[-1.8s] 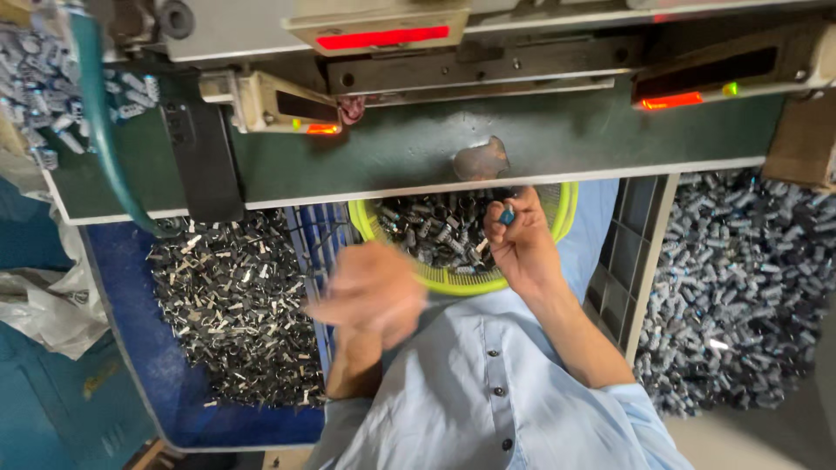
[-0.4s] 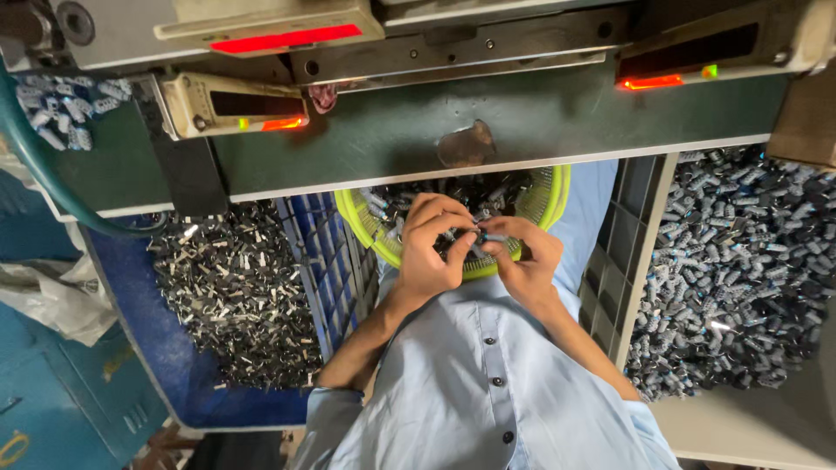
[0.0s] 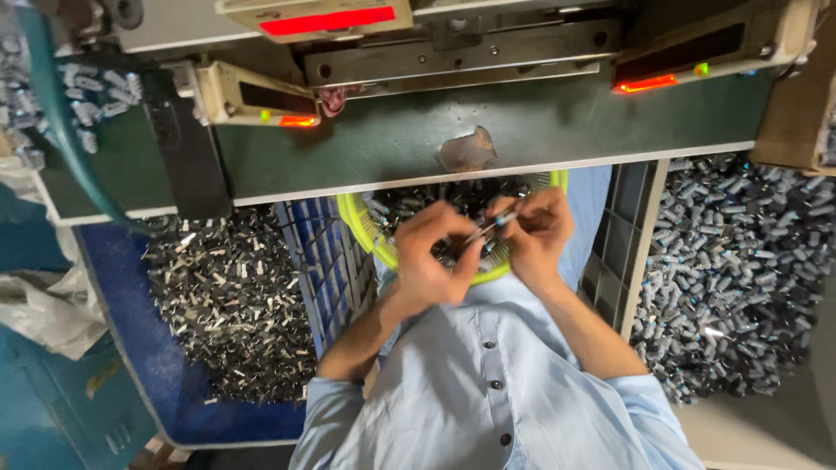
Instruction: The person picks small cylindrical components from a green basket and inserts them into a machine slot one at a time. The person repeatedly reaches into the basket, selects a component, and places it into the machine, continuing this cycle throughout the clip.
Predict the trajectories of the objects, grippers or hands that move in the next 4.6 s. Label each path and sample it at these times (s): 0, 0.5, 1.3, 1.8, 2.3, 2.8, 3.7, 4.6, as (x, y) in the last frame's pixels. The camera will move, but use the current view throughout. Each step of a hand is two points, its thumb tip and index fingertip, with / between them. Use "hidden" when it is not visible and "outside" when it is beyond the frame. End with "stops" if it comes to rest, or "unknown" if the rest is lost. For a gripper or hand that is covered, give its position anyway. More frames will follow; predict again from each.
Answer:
small grey-blue cylindrical component: (503, 219) (483, 51) hidden hidden hidden hidden hidden hidden
small grey-blue cylindrical component: hidden hidden (460, 235) (482, 228) (521, 187) hidden hidden hidden
left hand: (476, 239)/(471, 235) (449, 233)/(447, 224) (442, 227)/(440, 218) (464, 231)/(459, 222) (344, 329)/(353, 308) (460, 218)/(456, 201) (470, 208)/(464, 194) (459, 231)/(455, 213)
right hand: (503, 211)/(529, 209) (519, 58)/(504, 42) (448, 247)/(462, 216) (495, 226)/(493, 213) (516, 178)/(542, 171) (486, 18)/(462, 18) (493, 153)/(482, 147) (473, 226)/(485, 216)

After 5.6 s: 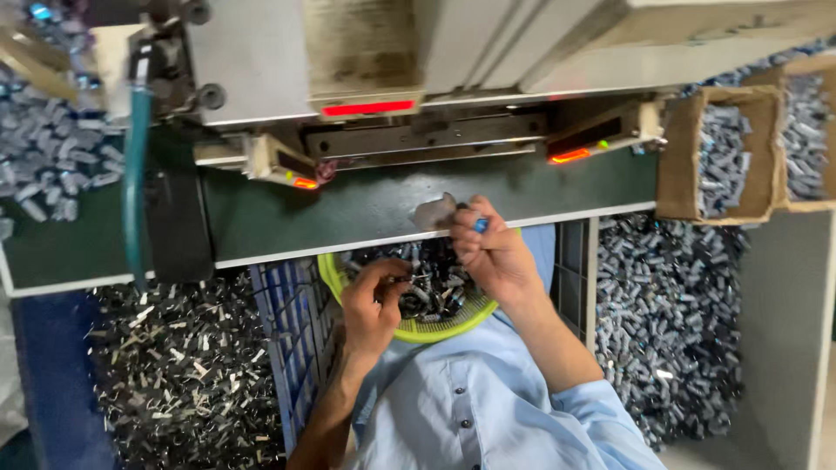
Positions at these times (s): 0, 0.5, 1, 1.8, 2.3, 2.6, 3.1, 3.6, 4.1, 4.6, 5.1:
small grey-blue cylindrical component: (481, 225) (473, 146) hidden hidden hidden hidden hidden hidden hidden hidden hidden
small grey-blue cylindrical component: hidden hidden hidden (419, 280) (412, 276) (414, 249) hidden hidden hidden hidden hidden
left hand: (404, 281)/(404, 274) (406, 277)/(409, 289) (395, 279)/(400, 290) (417, 289)/(405, 278) (398, 287)/(395, 279) (347, 292)/(338, 274) (406, 309)/(408, 279) (396, 308)/(401, 296) (422, 310)/(426, 302) (404, 293)/(401, 279) (386, 290)/(382, 280)
right hand: (476, 237)/(478, 213) (479, 149)/(495, 138) (443, 128)/(430, 110) (428, 282)/(425, 269) (408, 281)/(416, 266) (412, 254)/(424, 244) (402, 133)/(395, 103) (422, 245)/(416, 246) (440, 307)/(435, 293) (427, 296)/(425, 291) (404, 286)/(418, 271)

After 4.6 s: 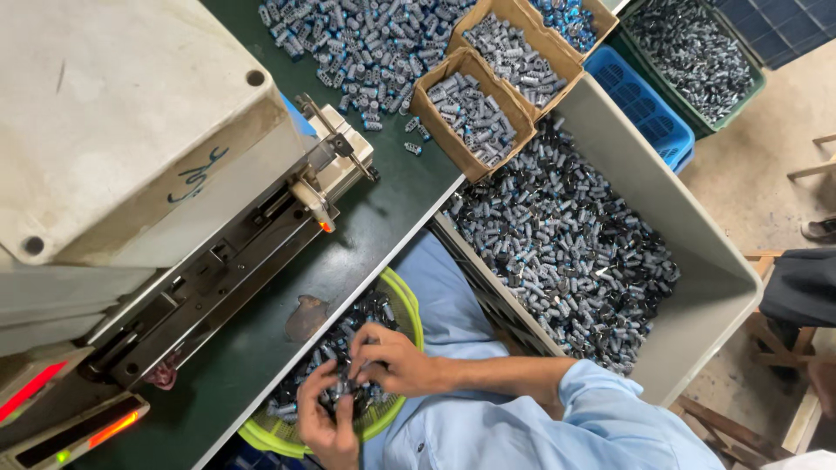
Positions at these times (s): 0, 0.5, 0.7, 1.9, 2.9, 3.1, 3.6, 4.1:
small grey-blue cylindrical component: hidden hidden hidden hidden (356, 367) (352, 360) (337, 364) hidden
left hand: (344, 389)/(334, 380) (331, 397)/(320, 393) (330, 396)/(319, 394) (345, 414)/(345, 404) (349, 380)/(335, 377) (351, 383)/(333, 381) (333, 393)/(324, 386) (357, 376)/(339, 367)
right hand: (364, 376)/(355, 375) (334, 387)/(336, 365) (336, 384)/(335, 366) (311, 346)/(299, 348) (349, 378)/(347, 366) (354, 371)/(347, 358) (336, 360)/(334, 347) (222, 278)/(205, 278)

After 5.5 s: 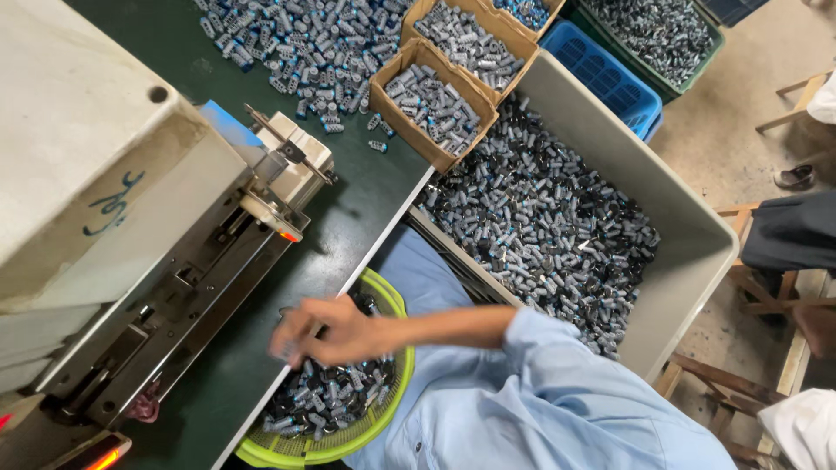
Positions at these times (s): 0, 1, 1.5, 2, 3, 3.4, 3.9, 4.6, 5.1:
small grey-blue cylindrical component: hidden hidden (348, 331) (336, 349) hidden hidden hidden hidden hidden
small grey-blue cylindrical component: hidden hidden hidden hidden hidden (336, 393) (325, 356) (181, 276) hidden
left hand: (327, 415)/(316, 402) (397, 385)/(393, 375) (347, 369)/(324, 346) (326, 368)/(313, 366) (319, 386)/(340, 380) (320, 406)/(317, 402) (324, 404)/(320, 398) (369, 378)/(366, 364) (375, 372)/(371, 365)
right hand: (292, 340)/(290, 335) (338, 352)/(325, 362) (353, 329)/(345, 321) (345, 341)/(341, 331) (204, 274)/(180, 279) (340, 395)/(328, 385) (330, 354)/(322, 339) (210, 260)/(188, 264) (257, 274)/(219, 284)

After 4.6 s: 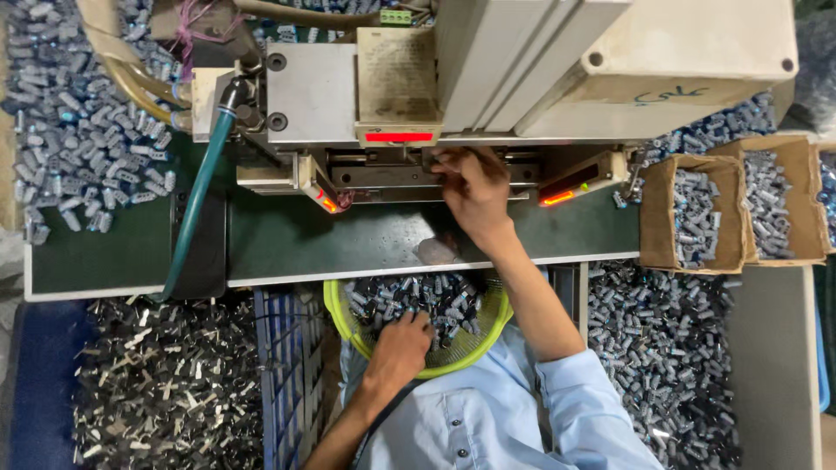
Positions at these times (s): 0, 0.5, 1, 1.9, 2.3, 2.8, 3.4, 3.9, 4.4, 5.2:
small grey-blue cylindrical component: hidden hidden (432, 316) (432, 280) (435, 221) (440, 130) hidden hidden hidden hidden
small grey-blue cylindrical component: hidden hidden hidden hidden hidden hidden hidden (428, 298) (448, 290) (437, 305)
left hand: (419, 345)/(425, 334) (430, 347)/(432, 339) (421, 326)/(418, 311) (399, 314)/(401, 303) (390, 325)/(391, 316) (419, 320)/(415, 321) (403, 302)/(402, 285) (426, 311)/(422, 295) (432, 297)/(426, 286) (418, 311)/(413, 301)
right hand: (454, 169)/(448, 159) (477, 208)/(457, 190) (442, 309)/(439, 307) (430, 278)/(443, 269) (467, 154)/(469, 145) (451, 128)/(454, 127) (423, 291)/(418, 273) (439, 300)/(441, 288) (451, 292)/(465, 280) (443, 308)/(459, 302)

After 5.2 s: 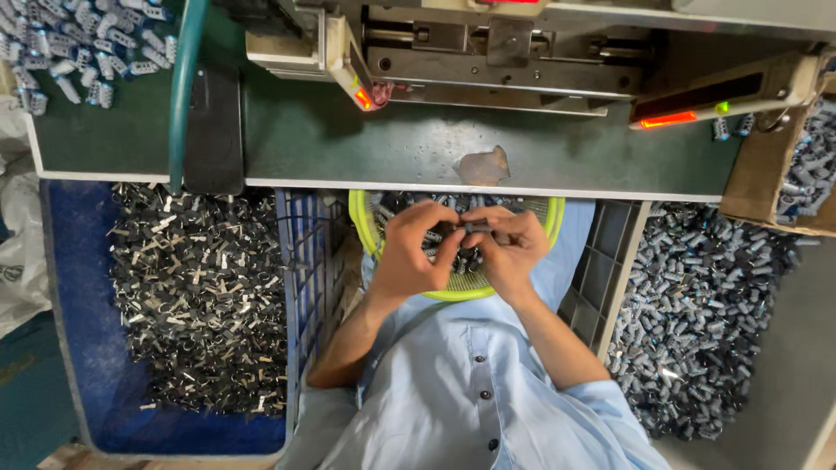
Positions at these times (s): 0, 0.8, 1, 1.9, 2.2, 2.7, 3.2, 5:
small grey-blue cylindrical component: (477, 227) (519, 195) (536, 94) hidden hidden hidden hidden hidden
small grey-blue cylindrical component: hidden hidden hidden (472, 243) (486, 233) (535, 125) hidden hidden
left hand: (458, 233)/(453, 222) (421, 265)/(417, 259) (433, 233)/(432, 227) (460, 243)/(460, 232) (459, 242)/(475, 238) (427, 243)/(434, 243) (438, 233)/(442, 246) outside
right hand: (480, 229)/(499, 225) (516, 192)/(539, 177) (540, 104)/(554, 96) (480, 242)/(486, 230) (486, 236)/(501, 228) (529, 125)/(558, 121) (528, 91)/(523, 89) (479, 141)/(505, 126)

